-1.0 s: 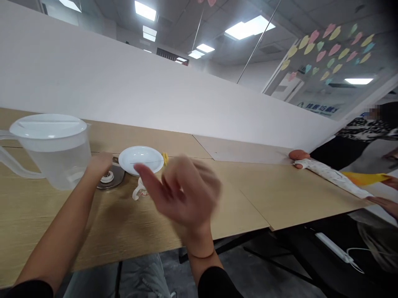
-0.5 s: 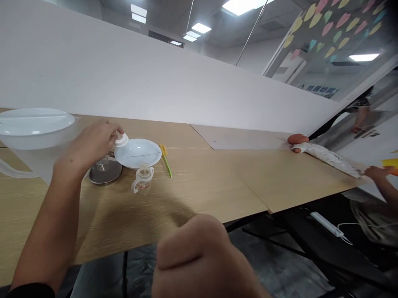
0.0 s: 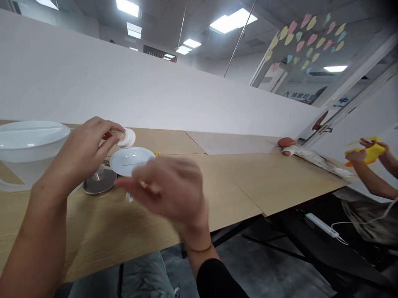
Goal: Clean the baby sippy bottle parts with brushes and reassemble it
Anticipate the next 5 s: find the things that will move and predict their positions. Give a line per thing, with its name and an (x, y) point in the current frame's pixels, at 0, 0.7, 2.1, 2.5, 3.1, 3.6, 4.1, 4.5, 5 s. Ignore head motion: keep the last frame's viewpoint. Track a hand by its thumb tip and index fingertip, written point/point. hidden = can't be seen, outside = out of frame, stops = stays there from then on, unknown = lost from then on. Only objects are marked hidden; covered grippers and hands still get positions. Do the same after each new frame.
white screw collar ring: (127, 137) (140, 156) (138, 169) (139, 181) (139, 183) (137, 185) stops
clear silicone nipple: (121, 136) (131, 151) (138, 161) (140, 173) hidden hidden hidden hidden hidden
left hand: (118, 135)/(124, 134) (126, 148)/(129, 146) (144, 192)/(129, 167) (143, 191)/(129, 168) (142, 191)/(132, 172) (141, 193)/(130, 168) (143, 193)/(130, 166) (112, 174)/(105, 161) (111, 175)/(103, 164)
right hand: (115, 194)/(123, 182) (123, 167)/(125, 153) (141, 172)/(136, 167) (144, 178)/(137, 173) (135, 171)/(140, 164) (136, 175)/(134, 170) (133, 181)/(134, 171) (131, 184)/(133, 172) (129, 183)/(133, 172)

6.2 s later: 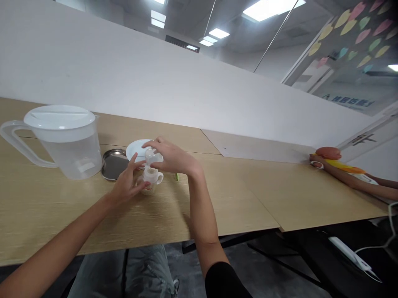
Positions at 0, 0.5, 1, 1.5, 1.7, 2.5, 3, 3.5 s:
clear dome bottle cap: (152, 156) (149, 168) stops
left hand: (148, 180)/(136, 152) (152, 183)/(140, 153) (152, 184)/(145, 159) (152, 183)/(149, 171) stops
right hand: (152, 163)/(141, 149) (155, 177)/(146, 165) stops

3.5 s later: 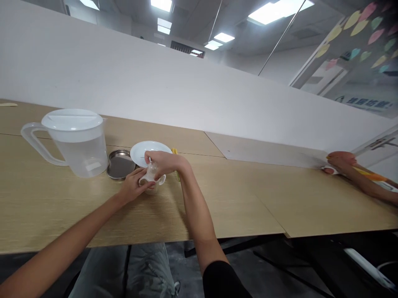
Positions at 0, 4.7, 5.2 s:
right hand: (157, 178)/(150, 164) (149, 157)/(147, 156) (147, 167)/(156, 164)

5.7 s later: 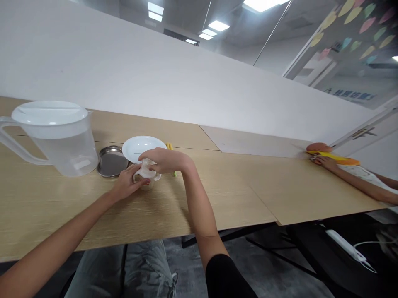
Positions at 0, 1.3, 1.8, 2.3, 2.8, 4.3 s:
white screw collar ring: (147, 172) (148, 171) (148, 170) (148, 170) (147, 172) (148, 155)
clear silicone nipple: (146, 166) (148, 165) (149, 164) (149, 164) hidden (149, 149)
clear dome bottle cap: (147, 164) (150, 160) (153, 142) hidden hidden hidden
right hand: (152, 166)/(139, 163) (148, 164)/(137, 162) (154, 139)/(152, 132) (150, 154)/(151, 156) (137, 166)/(148, 163) (155, 145)/(149, 147)

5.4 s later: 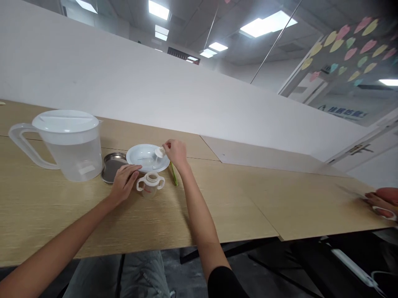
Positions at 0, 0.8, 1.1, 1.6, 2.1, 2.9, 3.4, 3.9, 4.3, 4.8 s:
white screw collar ring: (159, 153) (159, 155) (159, 155) (159, 153) (157, 153) (145, 162) (138, 165) (138, 167) (139, 164) (137, 163)
clear silicone nipple: (162, 150) (163, 152) (163, 152) (163, 150) (162, 150) (147, 156) (145, 158) (143, 160) (157, 157) (153, 156)
left hand: (137, 171)/(142, 168) (139, 172)/(145, 167) (139, 172)/(145, 166) (144, 171)/(147, 165) (143, 170)/(145, 164) (146, 170)/(139, 153) (142, 171)/(140, 158) (142, 171)/(138, 157) (141, 171)/(137, 158) (140, 171)/(131, 153)
right hand: (165, 144)/(164, 147) (164, 147)/(165, 152) (164, 146)/(164, 151) (165, 144)/(165, 150) (163, 144)/(163, 149) (147, 152)/(149, 155) (142, 162)/(143, 164) (140, 162)/(140, 162) (159, 157)/(158, 154) (133, 168)/(134, 162)

